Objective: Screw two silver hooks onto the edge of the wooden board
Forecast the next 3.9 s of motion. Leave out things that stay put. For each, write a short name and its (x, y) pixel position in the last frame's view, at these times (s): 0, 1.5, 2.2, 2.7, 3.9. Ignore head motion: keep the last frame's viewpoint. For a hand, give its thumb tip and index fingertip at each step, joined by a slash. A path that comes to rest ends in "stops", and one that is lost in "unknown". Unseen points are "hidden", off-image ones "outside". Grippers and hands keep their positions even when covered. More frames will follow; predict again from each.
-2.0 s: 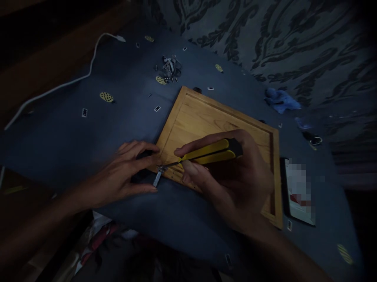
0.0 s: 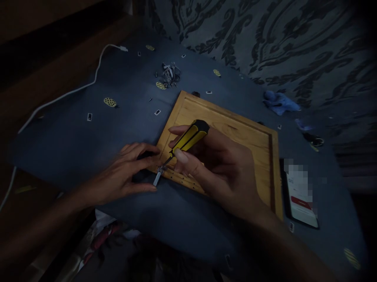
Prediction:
yellow and black screwdriver: (187, 140) (192, 147) (194, 147) (195, 149) (199, 153)
right hand: (169, 153)/(171, 149) (173, 155)/(182, 159) (172, 156)/(183, 160) (175, 156)/(185, 162) (174, 163)/(186, 162)

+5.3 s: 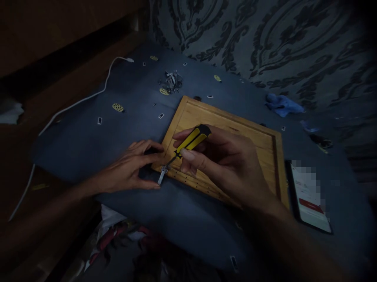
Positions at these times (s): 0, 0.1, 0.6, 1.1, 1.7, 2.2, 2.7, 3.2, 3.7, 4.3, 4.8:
yellow and black screwdriver: (190, 142) (192, 146) (191, 146) (196, 143) (193, 143) (192, 143) (193, 143) (193, 143) (201, 143) (189, 143) (189, 139)
left hand: (161, 186)/(169, 163) (161, 187)/(169, 163) (160, 186)/(169, 163) (160, 185)/(170, 161) (154, 186)/(163, 168) (151, 185)/(166, 169) (150, 182)/(166, 170) (151, 180)/(166, 169) (152, 181)/(168, 169) (152, 180)/(165, 169) (152, 181)/(165, 170)
right hand: (174, 152)/(174, 147) (169, 158)/(179, 152) (167, 157)/(180, 151) (174, 151)/(188, 152) (175, 149)/(184, 155) (172, 152)/(188, 156) (172, 153)/(186, 157) (174, 150)/(187, 155) (180, 148)/(191, 152) (174, 158)/(175, 139) (171, 156)/(179, 148)

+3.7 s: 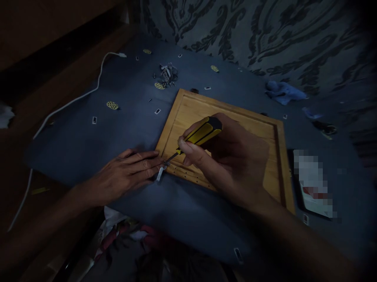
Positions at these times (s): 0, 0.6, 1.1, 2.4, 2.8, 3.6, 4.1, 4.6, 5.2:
yellow and black screwdriver: (197, 136) (184, 137) (183, 133) (180, 136) (189, 128) (183, 133) (183, 133) (188, 133) (188, 135)
right hand: (176, 143)/(188, 146) (169, 153)/(170, 133) (165, 151)/(174, 143) (160, 150)/(168, 147) (161, 143)/(182, 143) (162, 148)/(178, 149) (161, 148)/(176, 148) (165, 145)/(181, 144) (161, 150)/(182, 147)

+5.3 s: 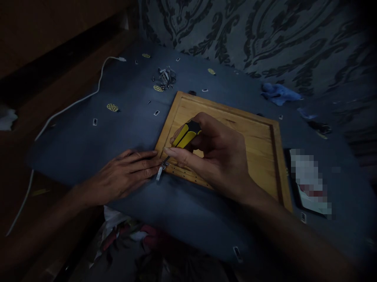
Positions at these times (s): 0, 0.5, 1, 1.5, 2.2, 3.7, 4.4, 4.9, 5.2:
yellow and black screwdriver: (184, 138) (184, 139) (183, 136) (180, 136) (186, 132) (194, 133) (183, 137) (183, 139) (203, 128)
right hand: (159, 152)/(180, 146) (160, 156)/(174, 147) (163, 153)/(170, 140) (161, 154)/(166, 149) (162, 141)/(181, 148) (163, 142)/(182, 145) (158, 151)/(178, 151) (162, 153)/(179, 159) (168, 137)/(194, 149)

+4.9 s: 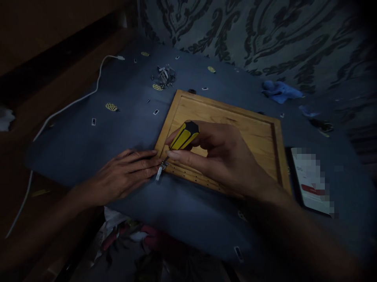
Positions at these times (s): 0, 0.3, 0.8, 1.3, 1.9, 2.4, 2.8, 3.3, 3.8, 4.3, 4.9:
yellow and black screwdriver: (183, 139) (203, 127) (185, 135) (181, 139) (182, 139) (188, 136) (186, 137) (185, 141) (201, 128) (189, 135) (184, 138)
right hand: (161, 153)/(179, 159) (167, 136)/(194, 149) (160, 146)/(181, 153) (163, 153)/(169, 153) (160, 149)/(175, 155) (166, 142)/(178, 151) (164, 144)/(176, 151) (166, 157)/(176, 159) (167, 136)/(189, 148) (161, 144)/(184, 155) (160, 147)/(180, 155)

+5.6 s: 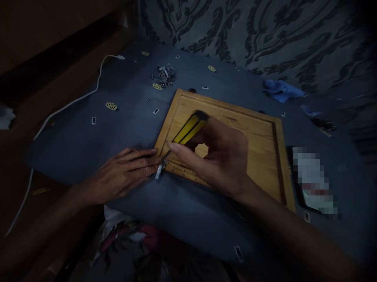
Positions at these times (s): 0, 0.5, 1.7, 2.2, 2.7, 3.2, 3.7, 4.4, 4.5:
yellow and black screwdriver: (187, 131) (184, 132) (204, 121) (189, 132) (180, 141) (180, 138) (204, 122) (184, 134) (183, 133)
right hand: (163, 141)/(186, 148) (164, 142)/(188, 151) (165, 131)/(184, 138) (162, 140)/(179, 144) (157, 151)/(172, 153) (159, 154)/(170, 154) (164, 133)/(188, 140) (158, 145)/(174, 151) (159, 148)/(168, 148)

